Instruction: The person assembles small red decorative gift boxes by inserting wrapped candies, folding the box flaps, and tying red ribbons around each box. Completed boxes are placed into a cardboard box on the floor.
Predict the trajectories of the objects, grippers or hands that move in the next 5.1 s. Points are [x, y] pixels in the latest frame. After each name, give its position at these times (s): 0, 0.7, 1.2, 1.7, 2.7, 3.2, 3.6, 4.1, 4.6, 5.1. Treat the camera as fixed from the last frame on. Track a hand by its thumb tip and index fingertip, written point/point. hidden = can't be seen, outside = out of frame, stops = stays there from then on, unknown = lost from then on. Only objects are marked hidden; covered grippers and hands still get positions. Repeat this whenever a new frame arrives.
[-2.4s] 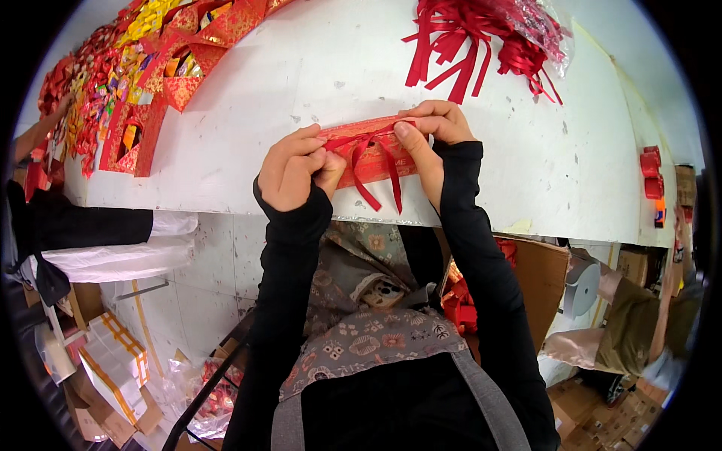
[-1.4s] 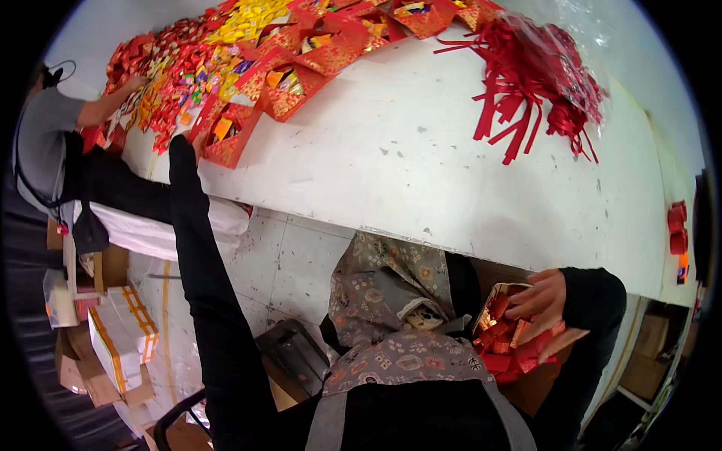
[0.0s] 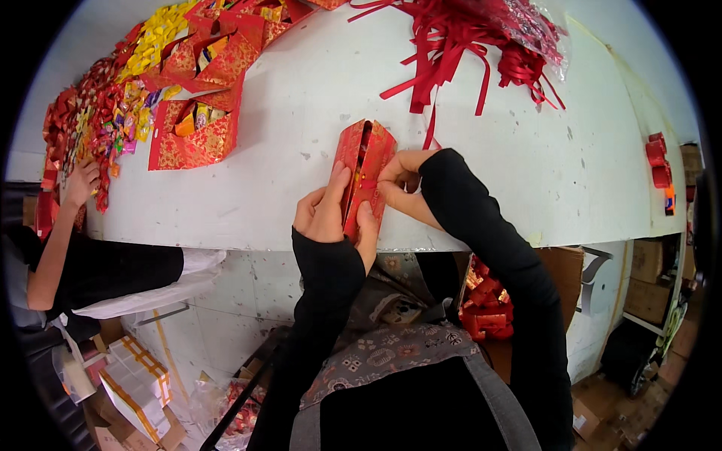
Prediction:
red and gold gift box: [363, 175] [362, 175] [367, 179] [365, 182] [366, 205] [363, 209] [353, 216] [359, 205] [376, 200] [374, 190]
red satin ribbon: [378, 186] [384, 182] [377, 189] [374, 187] [304, 209] [305, 197] [339, 134] [379, 121] [365, 151] [354, 131]
left hand: [360, 208]/[341, 171] [370, 214]/[361, 187] [366, 217]/[336, 165] [368, 220]/[349, 184] [145, 140]/[162, 138] [190, 130]/[196, 136] [295, 85]/[308, 52] [350, 142]/[364, 129] [342, 177]/[365, 174] [287, 121]/[324, 118]
right hand: [386, 193]/[392, 187] [394, 189]/[401, 186] [387, 192]/[395, 189] [382, 190]/[390, 188] [476, 217]/[462, 195] [383, 155]/[393, 142] [340, 174]/[323, 158] [373, 154]/[377, 147] [383, 143]/[355, 123] [418, 91]/[404, 89]

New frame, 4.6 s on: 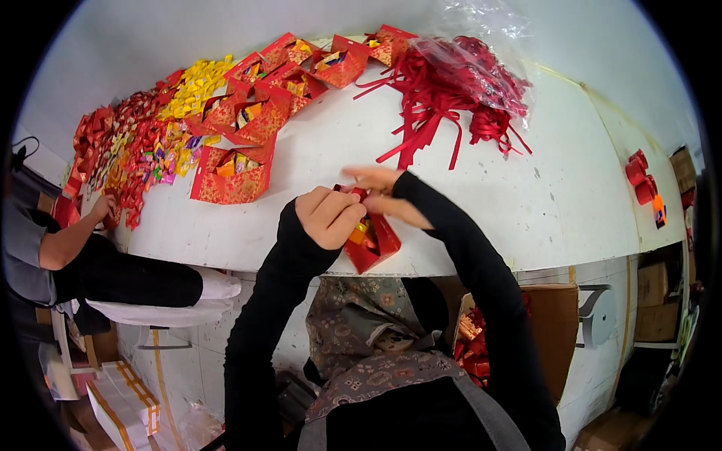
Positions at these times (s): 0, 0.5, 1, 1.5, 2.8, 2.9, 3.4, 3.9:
red and gold gift box: [368, 235] [366, 228] [347, 234] [350, 231] [384, 245] [383, 248] [392, 229] [381, 230]
red satin ribbon: [359, 196] [352, 183] [354, 218] [344, 230] [377, 233] [377, 221] [374, 233] [385, 226]
left hand: [343, 215]/[358, 211] [306, 174]/[332, 174] [327, 227]/[332, 212] [322, 244]/[314, 236] [374, 238]/[350, 205] [376, 232]/[351, 196] [368, 224]/[370, 214] [366, 224]/[368, 217]
right hand: [371, 190]/[353, 177] [395, 153]/[386, 153] [363, 225]/[355, 204] [352, 234]/[356, 212] [352, 145]/[337, 158] [329, 144]/[315, 152] [387, 246]/[390, 237] [388, 229]/[388, 224]

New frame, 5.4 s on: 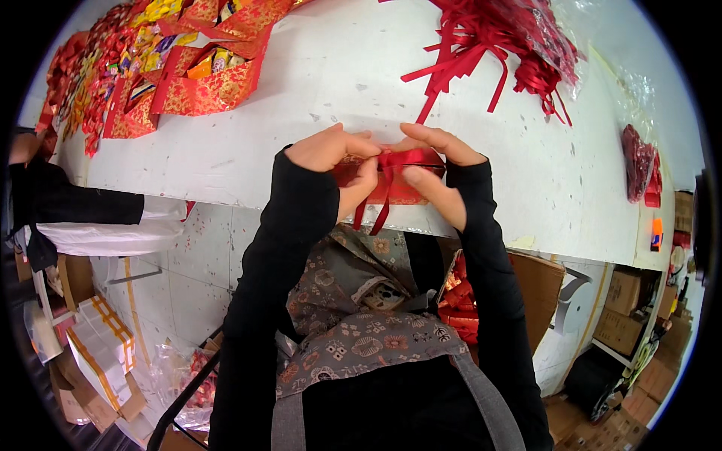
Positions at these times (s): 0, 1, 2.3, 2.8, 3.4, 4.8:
red and gold gift box: [389, 178] [364, 179] hidden hidden hidden hidden
red and gold gift box: [209, 77] [209, 77] [356, 152] [351, 144] [359, 152] [346, 158]
red satin ribbon: [387, 161] [363, 170] hidden hidden hidden hidden
red satin ribbon: hidden hidden [417, 123] [467, 159] [377, 160] [381, 177]
left hand: [366, 158]/[368, 151] [320, 181]/[322, 193] [338, 175]/[327, 127] [348, 175]/[336, 142] [352, 175]/[330, 141] [341, 211]/[340, 157]
right hand: [402, 171]/[404, 136] [418, 163]/[418, 158] [431, 126]/[423, 115] [431, 232]/[434, 227] [380, 166]/[384, 175] [384, 182]/[388, 179]

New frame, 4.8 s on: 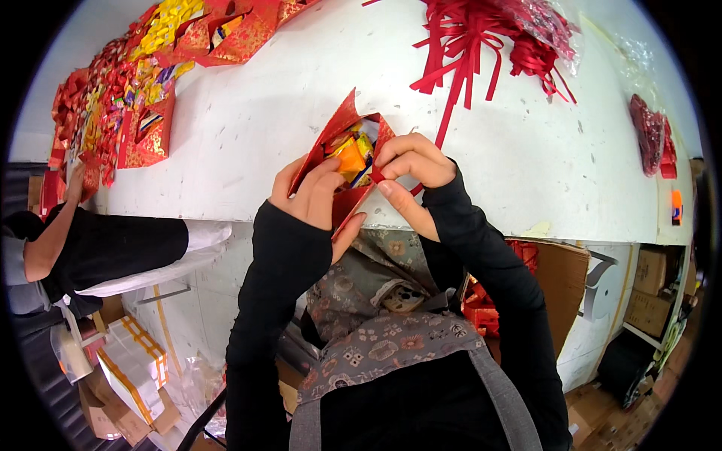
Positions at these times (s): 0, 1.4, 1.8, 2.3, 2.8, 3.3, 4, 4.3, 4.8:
red and gold gift box: [347, 163] [372, 161] [371, 157] [361, 182] [362, 159] [356, 167] [356, 167] [360, 200] [360, 198]
red satin ribbon: [384, 178] [365, 184] [370, 173] [364, 162] [358, 151] [348, 162] [348, 155] [327, 157] [356, 176]
left hand: [350, 215]/[341, 163] [354, 190]/[344, 148] [359, 189]/[347, 147] [336, 161]/[341, 161] [262, 134]/[274, 133] [190, 54]/[209, 51] [232, 108]/[245, 112] [379, 164]/[381, 139] [340, 109]/[364, 108]
right hand: [387, 183]/[389, 180] [376, 186]/[386, 200] [372, 172]/[384, 189] [347, 178]/[355, 178] [409, 177]/[408, 163] [443, 113]/[417, 115] [419, 140]/[421, 126] [360, 150]/[336, 126] [423, 143]/[403, 130]

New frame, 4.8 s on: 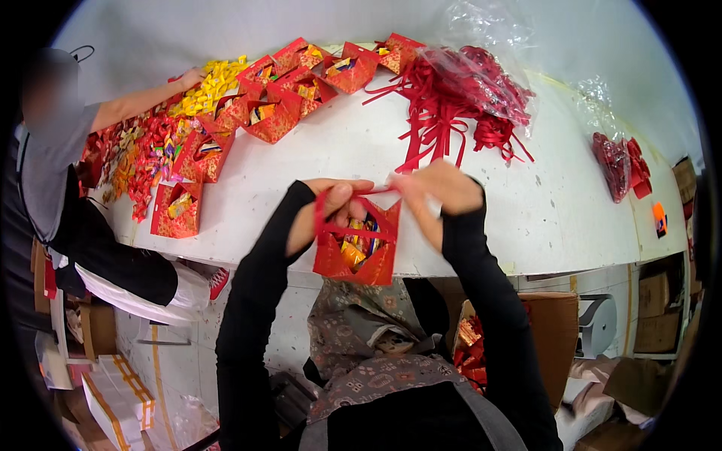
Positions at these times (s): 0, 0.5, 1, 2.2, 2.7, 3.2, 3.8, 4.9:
red and gold gift box: [358, 242] [360, 242] [358, 214] [359, 212] [346, 198] [356, 198] [354, 213] [369, 227]
red satin ribbon: [355, 225] [354, 218] [371, 187] [369, 155] [345, 172] [334, 181] [342, 219] [368, 207]
left hand: [347, 183]/[361, 185] [327, 209]/[342, 203] [274, 178]/[291, 172] [358, 190]/[365, 182] [287, 129]/[301, 137] [261, 133]/[266, 137] [340, 232]/[327, 233] [362, 221]/[362, 216]
right hand: [395, 202]/[383, 195] [365, 191]/[350, 183] [410, 149]/[399, 151] [388, 140]/[380, 137] [381, 153]/[373, 148] [429, 154]/[420, 162] [375, 215]/[376, 194] [370, 205]/[362, 197]

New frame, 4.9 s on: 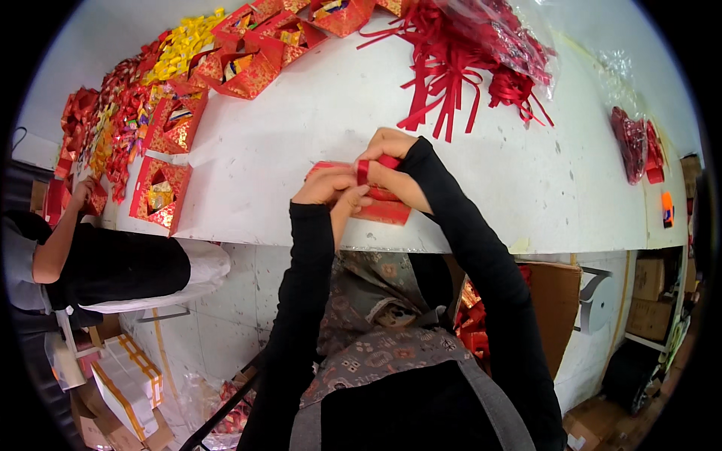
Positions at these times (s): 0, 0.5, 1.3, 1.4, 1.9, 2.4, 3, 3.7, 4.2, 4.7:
red and gold gift box: [367, 194] [393, 217] [400, 185] [399, 190] [391, 193] [383, 202] [388, 199] [392, 198] [384, 202] hidden
red satin ribbon: [365, 171] [386, 187] [406, 189] [398, 195] [401, 182] [392, 187] [384, 186] [386, 189] [371, 196] hidden
left hand: [358, 187]/[358, 181] [385, 205]/[356, 160] [380, 181]/[394, 172] [380, 182]/[392, 177] [383, 188]/[373, 173] [381, 188]/[382, 179] [370, 186]/[371, 182] [353, 194]/[349, 202] [327, 217]/[330, 214] [147, 181]/[139, 178]
right hand: [368, 170]/[358, 160] [312, 74]/[299, 84] [407, 200]/[412, 194] [412, 188]/[415, 185] [401, 184]/[402, 174] [400, 185]/[401, 175] [401, 191]/[394, 165] [427, 179]/[431, 180] [404, 191]/[414, 150] [475, 320]/[458, 303]

